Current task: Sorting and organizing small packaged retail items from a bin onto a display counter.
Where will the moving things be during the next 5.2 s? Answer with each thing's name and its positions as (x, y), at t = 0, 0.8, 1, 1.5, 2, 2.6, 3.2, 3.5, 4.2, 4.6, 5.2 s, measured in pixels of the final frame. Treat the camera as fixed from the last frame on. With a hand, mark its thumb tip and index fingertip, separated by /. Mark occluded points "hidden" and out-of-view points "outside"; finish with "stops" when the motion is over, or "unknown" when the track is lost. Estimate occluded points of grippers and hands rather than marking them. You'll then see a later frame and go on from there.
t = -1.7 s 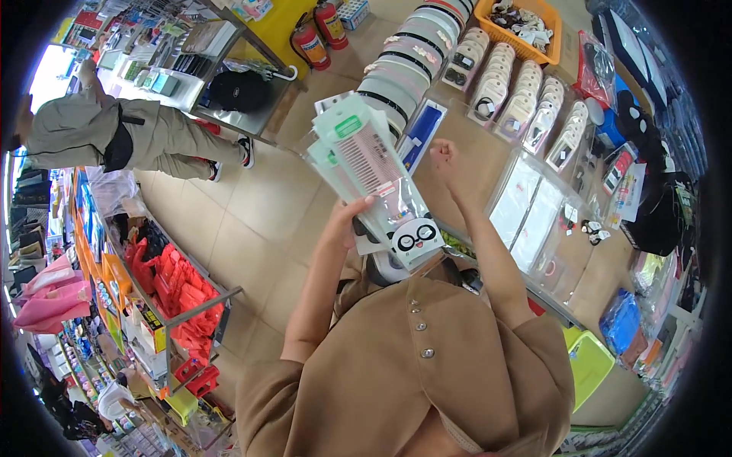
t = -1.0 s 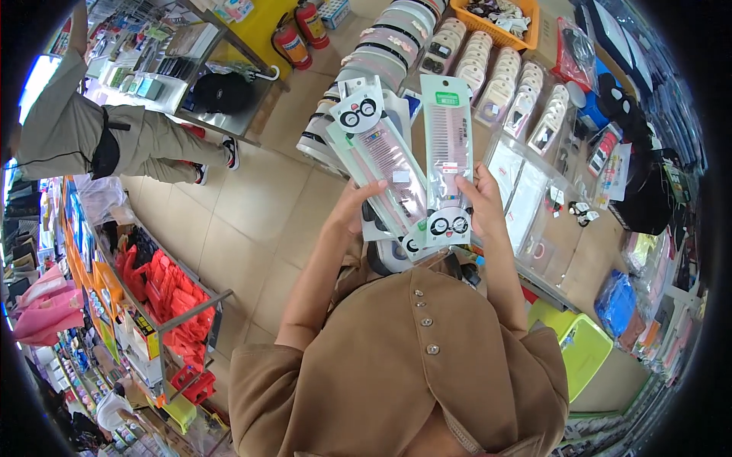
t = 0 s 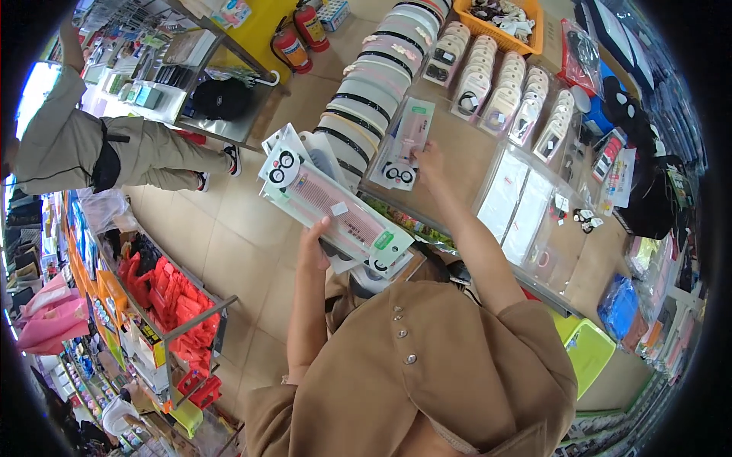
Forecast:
pink comb in green panda package: (335, 208) (362, 200) (388, 197) (449, 160) (397, 142) (402, 135) stops
pink comb in green panda package: (321, 219) (353, 213) (367, 210) (370, 208) (341, 223) (362, 210) (372, 215) (368, 219) (356, 222) (354, 227) (352, 230)
small blue comb on white card: hidden hidden hidden hidden hidden hidden hidden hidden (366, 161) (379, 176) (414, 190)
large blue wide-tooth comb on white card: (325, 158) (364, 140) (381, 134) (374, 159) (333, 173) (362, 161) (387, 163) (387, 165) (397, 170) (415, 173) (385, 170)
black comb on white card: hidden hidden hidden (341, 136) (300, 163) (327, 141) (354, 146) (353, 146) (335, 151) (346, 156) (339, 162)
pale comb with orange handle tip in clear sleeve: hidden hidden hidden hidden hidden hidden hidden (397, 236) (385, 229) stops
left hand: (325, 221)/(326, 204) (356, 207)/(359, 187) (368, 204)/(373, 185) (365, 208)/(368, 188) (327, 221)/(332, 210) (356, 208)/(356, 189) (371, 217)/(378, 192) (364, 222)/(375, 194) (355, 218)/(367, 200) (350, 220)/(364, 199) (347, 227)/(361, 202)
right hand: (413, 148)/(419, 142) (391, 202)/(391, 193) (419, 197)/(422, 191) (465, 169)/(459, 158) (406, 147)/(407, 136) (389, 211)/(392, 198) (409, 222)/(409, 205) (402, 190)/(401, 186) (403, 197)/(401, 185) (418, 194)/(417, 180) (419, 205)/(421, 202)

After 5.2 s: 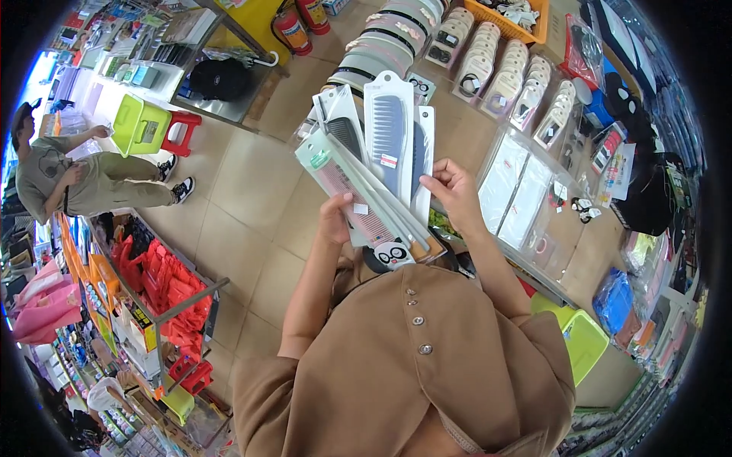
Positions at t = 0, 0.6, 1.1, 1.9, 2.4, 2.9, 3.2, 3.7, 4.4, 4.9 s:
pink comb in green panda package: (419, 94) (419, 94) (419, 94) (419, 94) (419, 94) (419, 94) (419, 94) (409, 107) (457, 143) (436, 135)
pink comb in green panda package: (352, 203) (332, 211) (324, 213) (342, 200) (327, 213) (335, 208) (326, 213) (326, 213) (333, 210) (327, 213)
small blue comb on white card: (420, 162) (420, 128) (405, 121) (413, 105) (405, 120) (447, 146) (448, 143) (448, 143) hidden hidden
large blue wide-tooth comb on white card: (389, 143) (355, 148) (343, 152) (375, 143) (347, 152) (361, 148) (345, 154) (344, 152) (356, 151) (347, 153)
black comb on white card: (342, 133) (310, 145) (297, 151) (326, 130) (301, 149) (314, 142) (299, 148) (299, 147) (311, 143) (302, 150)
pale gray comb in clear sleeve: (395, 206) (367, 206) (359, 211) (378, 200) (363, 209) (371, 207) (362, 212) (362, 213) (368, 212) (362, 212)
pale comb with orange handle tip in clear sleeve: (382, 206) (355, 209) (347, 212) (365, 201) (351, 212) (360, 209) (350, 213) (350, 213) (356, 213) (350, 214)
left hand: (347, 199)/(363, 175) (323, 208)/(335, 185) (314, 211)/(323, 191) (336, 198)/(348, 177) (316, 209)/(326, 192) (326, 203)/(336, 187) (316, 211)/(324, 194) stops
right hand: (423, 180)/(425, 177) (437, 123)/(437, 124) (419, 118)/(428, 119) (410, 142)/(408, 137) (417, 121)/(428, 121) (456, 148)/(469, 141) (405, 123)/(418, 125) (401, 116)/(408, 113) (450, 142)/(461, 136) (432, 138)/(454, 133)

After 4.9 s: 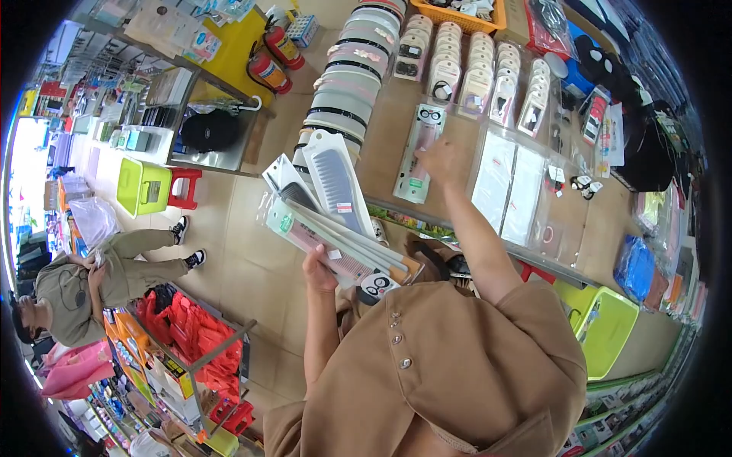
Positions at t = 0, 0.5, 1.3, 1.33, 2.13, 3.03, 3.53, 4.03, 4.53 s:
pink comb in green panda package: (420, 153) (392, 138) (383, 142) (383, 142) hidden hidden hidden hidden hidden
pink comb in green panda package: (329, 249) (328, 252) (344, 239) (343, 240) (334, 243) (373, 225) (353, 231) (334, 242) (359, 223)
large blue wide-tooth comb on white card: (337, 189) (334, 191) (418, 141) (423, 139) (392, 143) (388, 142) (384, 142) hidden hidden
black comb on white card: (295, 193) (292, 197) (315, 177) (312, 178) (305, 183) (391, 148) (440, 143) (389, 141) (387, 134)
pale gray comb in clear sleeve: (363, 242) (358, 241) (376, 228) (375, 229) (356, 225) (402, 207) (378, 216) (356, 225) (382, 200)
pale comb with orange handle tip in clear sleeve: (351, 246) (347, 245) (364, 233) (363, 234) (348, 231) (392, 214) (369, 221) (347, 231) (375, 210)
left hand: (320, 247)/(324, 229) (317, 250)/(324, 232) (341, 235)/(349, 205) (339, 237)/(346, 202) (331, 242)/(341, 206) (376, 226)/(383, 206) (356, 231)/(362, 216) (333, 243)/(338, 227) (363, 225)/(365, 209)
right hand: (421, 153)/(442, 143) (392, 140)/(411, 131) (418, 161)/(413, 150) (426, 151)/(422, 142) (403, 135)/(416, 114) (408, 167)/(410, 170) (456, 126)/(452, 131) (398, 126)/(406, 127) (376, 191)/(374, 192)

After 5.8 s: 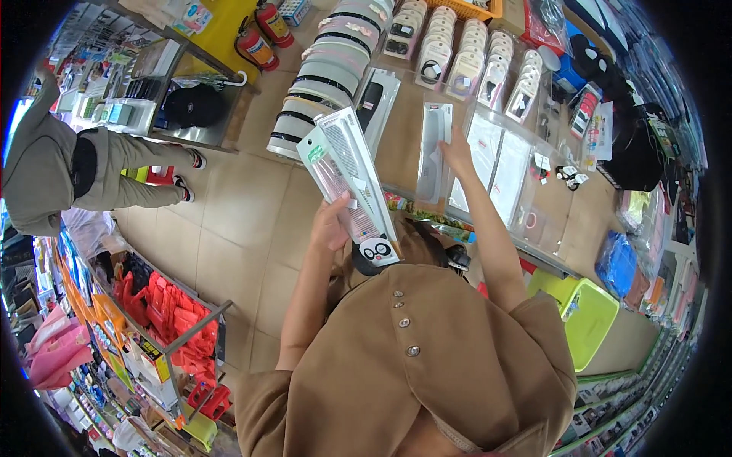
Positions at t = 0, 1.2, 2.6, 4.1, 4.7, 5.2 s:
pink comb in green panda package: (344, 197) (326, 199) (341, 151) (443, 148) stops
pale gray comb in clear sleeve: (433, 152) (370, 104) hidden hidden hidden hidden
pale comb with orange handle tip in clear sleeve: (361, 183) (357, 175) (373, 110) stops
left hand: (345, 196)/(350, 183) (332, 195)/(333, 185) (333, 140)/(361, 135) (433, 149)/(437, 130) (407, 134)/(398, 112) (419, 127)/(418, 112)
right hand: (440, 140)/(450, 123) (366, 137)/(365, 128) (371, 163)/(376, 151) (466, 215)/(469, 205) (449, 235)/(455, 224) (472, 264)/(481, 255)

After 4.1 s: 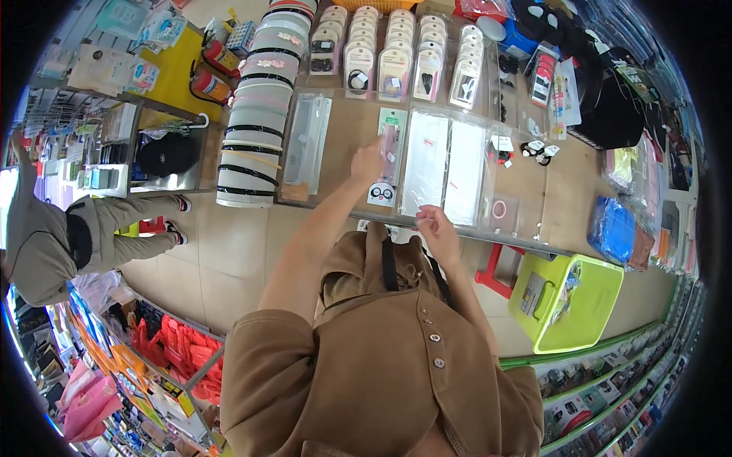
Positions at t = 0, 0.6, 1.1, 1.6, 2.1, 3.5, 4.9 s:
left hand: (382, 158)/(383, 138) (352, 150)/(339, 130) (359, 141)/(356, 125) (519, 293)/(525, 287) (552, 301)/(557, 299) (543, 294)/(547, 291) (541, 292)/(544, 289)
right hand: (421, 222)/(423, 211) (408, 245)/(412, 233) (438, 270)/(447, 258) (520, 331)/(526, 326) (548, 322)/(549, 326) (537, 315)/(541, 326) (535, 311)/(537, 318)

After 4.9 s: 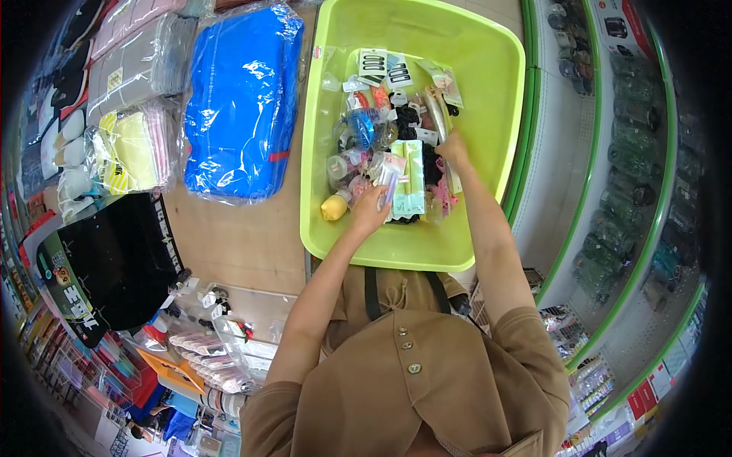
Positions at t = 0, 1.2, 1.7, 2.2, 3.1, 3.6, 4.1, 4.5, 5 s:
yellow comb in yellow package: (436, 117) (404, 324) (350, 400) (320, 404) (275, 377) (280, 416) stops
comb in white barcode package: (443, 123) (373, 350) (349, 411) (356, 433) (328, 443) (312, 441) (299, 445) (305, 443) (294, 421)
translucent comb in clear package: hidden (336, 286) (324, 393) (343, 423) (323, 430) (305, 433) (313, 428) stops
left hand: (387, 205)/(385, 190) (397, 329)/(389, 299) (355, 397)/(343, 386) (355, 427)/(341, 415) (331, 433)/(324, 423) (312, 434)/(304, 427) (305, 434)/(300, 425) (307, 433)/(301, 426) (308, 427)/(302, 421)
right hand: (435, 151)/(452, 133) (423, 321)/(413, 300) (370, 391)/(355, 385) (329, 400)/(319, 397) (291, 373)/(274, 373) (311, 423)/(307, 419) (309, 430)/(304, 435) (303, 431)/(294, 436) (306, 409)/(287, 408)

